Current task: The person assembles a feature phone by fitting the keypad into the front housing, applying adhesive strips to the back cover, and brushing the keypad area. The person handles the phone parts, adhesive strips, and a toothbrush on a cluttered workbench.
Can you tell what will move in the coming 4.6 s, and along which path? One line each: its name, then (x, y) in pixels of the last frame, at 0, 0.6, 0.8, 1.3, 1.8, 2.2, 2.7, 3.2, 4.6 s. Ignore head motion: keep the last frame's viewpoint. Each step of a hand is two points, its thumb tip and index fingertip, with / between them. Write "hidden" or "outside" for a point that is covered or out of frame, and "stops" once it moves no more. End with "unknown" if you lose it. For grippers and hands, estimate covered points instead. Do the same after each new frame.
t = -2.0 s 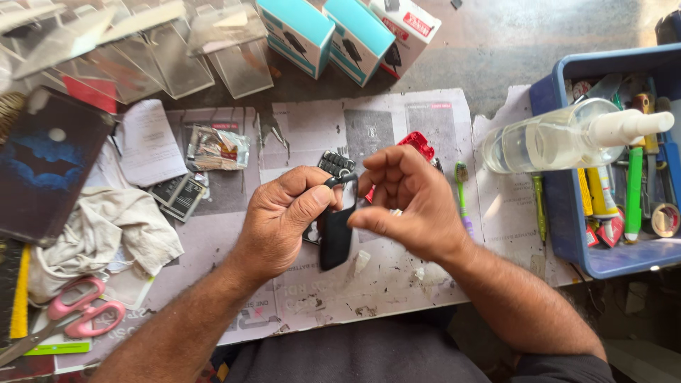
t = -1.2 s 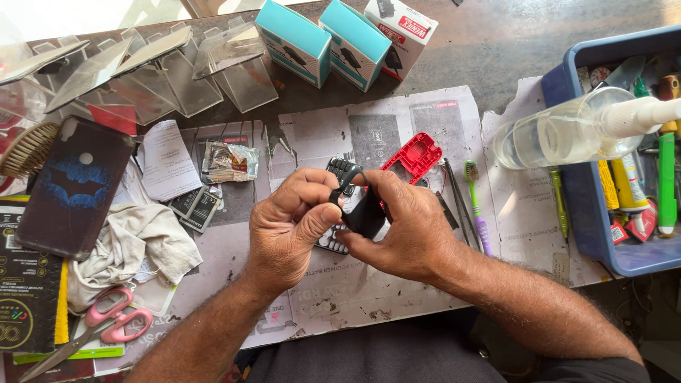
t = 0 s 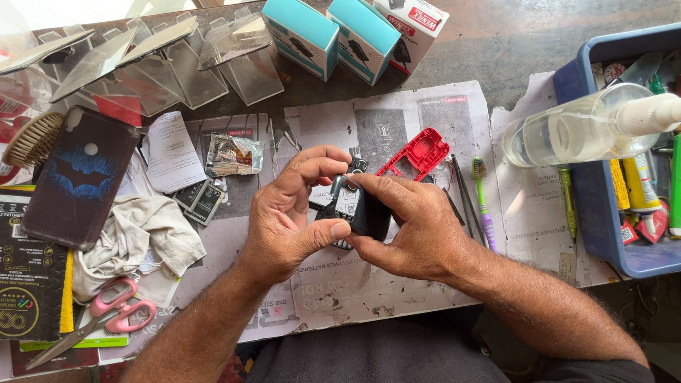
black phone back cover: (358, 209) (359, 207) (359, 207) (353, 200) (352, 225) (355, 228) (354, 231) (355, 234) (355, 297)
left hand: (346, 236)/(343, 173) (345, 233)/(344, 171) (341, 239)/(340, 166) (336, 201)/(335, 204) (332, 193)/(330, 190) (333, 196)/(332, 204) (333, 198)/(332, 206) (333, 201)/(334, 207) (334, 273)/(331, 270)
right hand: (354, 240)/(350, 178) (350, 236)/(357, 174) (359, 238)/(355, 182) (372, 208)/(357, 200) (367, 210)/(369, 189) (373, 195)/(371, 194) (369, 199)/(369, 198) (369, 199)/(371, 199) (369, 269)/(382, 265)

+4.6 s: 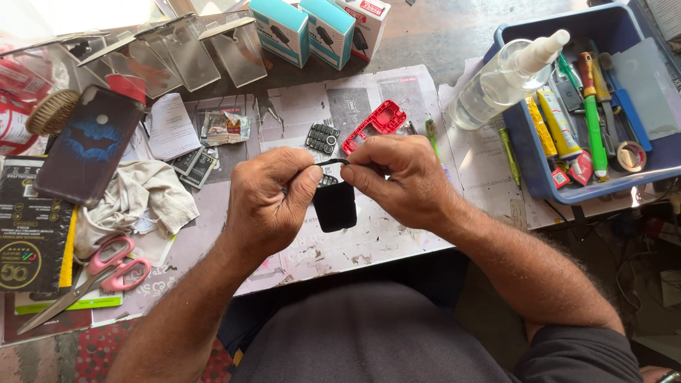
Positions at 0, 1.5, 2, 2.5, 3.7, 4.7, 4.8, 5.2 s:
black phone back cover: (334, 197) (331, 227) (329, 216) stops
left hand: (315, 170)/(313, 169) (319, 201)/(315, 203) (318, 192)/(314, 191) (319, 190)/(316, 189) (316, 194)/(314, 191) (320, 200)/(317, 197) stops
right hand: (345, 173)/(356, 172) (346, 197)/(351, 199) (344, 188)/(350, 189) (341, 186)/(346, 185) (338, 193)/(337, 185) (340, 195)/(341, 191) stops

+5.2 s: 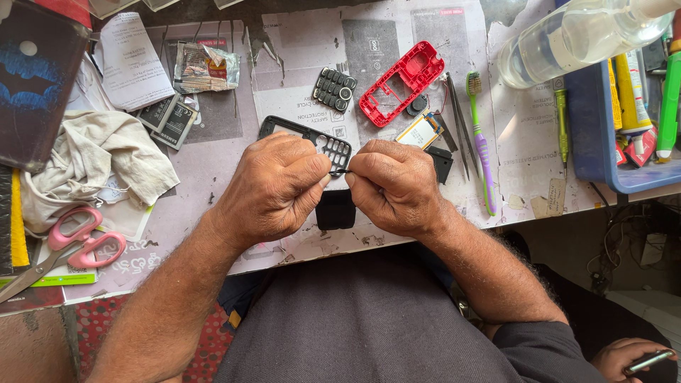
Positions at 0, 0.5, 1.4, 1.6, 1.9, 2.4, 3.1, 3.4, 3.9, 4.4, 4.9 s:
black phone back cover: (335, 202) (333, 203) (322, 206) (321, 205) (318, 204) (328, 187) (332, 185) (327, 186) (302, 204) (295, 209) (300, 242)
larger white paper scrap: hidden hidden hidden hidden hidden hidden hidden hidden (370, 187) (424, 175) (489, 161)
left hand: (328, 180)/(324, 179) (326, 179)/(323, 179) (305, 165)/(306, 176) (307, 165)/(307, 176) (308, 165)/(310, 171) (336, 201)/(327, 136) (307, 226)/(331, 151) (309, 227)/(332, 150) (294, 193)/(318, 160) (311, 193)/(308, 158) (399, 214)/(390, 205)
right hand: (350, 176)/(353, 173) (349, 175)/(352, 173) (348, 186)/(355, 184) (344, 185)/(351, 189) (344, 191)/(338, 187) (337, 184)/(348, 177) (325, 213)/(359, 176) (318, 212)/(352, 175) (393, 186)/(408, 164) (375, 195)/(357, 187) (476, 171)/(491, 146)

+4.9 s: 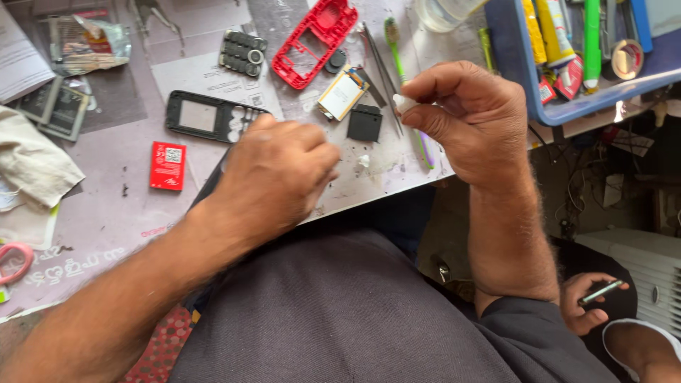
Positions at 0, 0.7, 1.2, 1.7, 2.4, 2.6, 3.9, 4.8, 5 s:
larger white paper scrap: (404, 103) (384, 130) (350, 127) (347, 133) (345, 134) (339, 143) (223, 85) hidden hidden
small crumpled white scrap: (363, 164) (358, 128) (336, 128) (336, 134) (338, 131) hidden hidden hidden hidden
clear plastic packet of small parts: (87, 45) (87, 45) (87, 45) (87, 45) (87, 45) (87, 45) (117, 70) (78, 40) (71, 36)
left hand: (336, 175)/(326, 167) (355, 129)/(354, 135) (337, 133)/(328, 127) (335, 139)/(327, 137) (335, 137)/(328, 132) (335, 148)/(329, 125) (127, 49)/(94, 62) (109, 51)/(111, 63) (103, 46)/(110, 61)
right hand: (399, 119)/(408, 91) (389, 143)/(403, 123) (367, 140)/(361, 119) (365, 145)/(357, 130) (346, 146)/(359, 133) (347, 142)/(339, 133) (243, 95)/(247, 83) (124, 44)/(127, 37) (121, 37)/(125, 29)

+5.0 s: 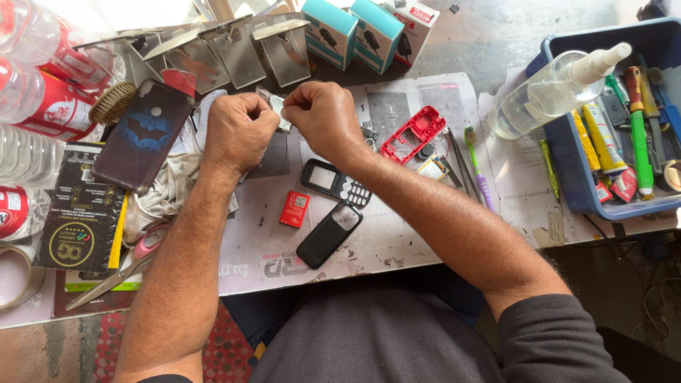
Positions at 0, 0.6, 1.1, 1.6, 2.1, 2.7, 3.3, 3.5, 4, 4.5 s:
black phone back cover: (329, 234) (329, 234) (329, 234) (329, 234) (336, 227) (322, 233) (320, 252) (325, 237) (371, 158) (360, 156)
clear plastic packet of small parts: (272, 109) (279, 109) (284, 131) (277, 113) stops
left hand: (273, 116)/(273, 125) (273, 109)/(275, 121) (268, 98)/(257, 84) (312, 161)/(293, 149) (343, 248)/(328, 198) (345, 268)/(334, 225) (333, 272)/(332, 260) (337, 262)/(334, 249) (361, 167)/(358, 149) (345, 134)/(350, 142)
right hand: (287, 112)/(289, 108) (291, 111)/(294, 99) (283, 105)/(283, 97) (347, 149)/(350, 143) (396, 198)/(401, 186) (390, 208)/(395, 192) (387, 208)/(394, 190) (384, 211)/(387, 190) (366, 169)/(363, 153) (365, 147)/(363, 144)

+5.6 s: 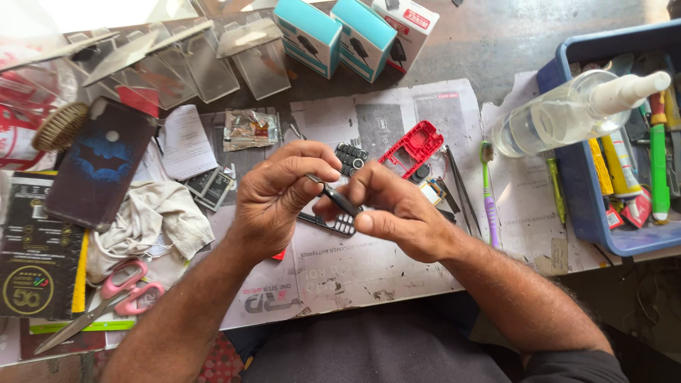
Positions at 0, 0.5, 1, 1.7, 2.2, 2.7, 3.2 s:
black phone back cover: (338, 199) (322, 218) (337, 201) (340, 195) (335, 194) (337, 204) (344, 189)
left hand: (319, 187)/(332, 177) (295, 175)/(322, 158) (319, 199)/(320, 190) (324, 229)/(325, 160) (326, 229)/(323, 161) (318, 235)/(324, 160) (318, 175)/(324, 164)
right hand: (356, 222)/(356, 202) (343, 218)/(351, 198) (347, 209)/(350, 173) (335, 229)/(332, 170) (336, 225)/(338, 169) (332, 230)/(333, 172) (357, 187)/(340, 176)

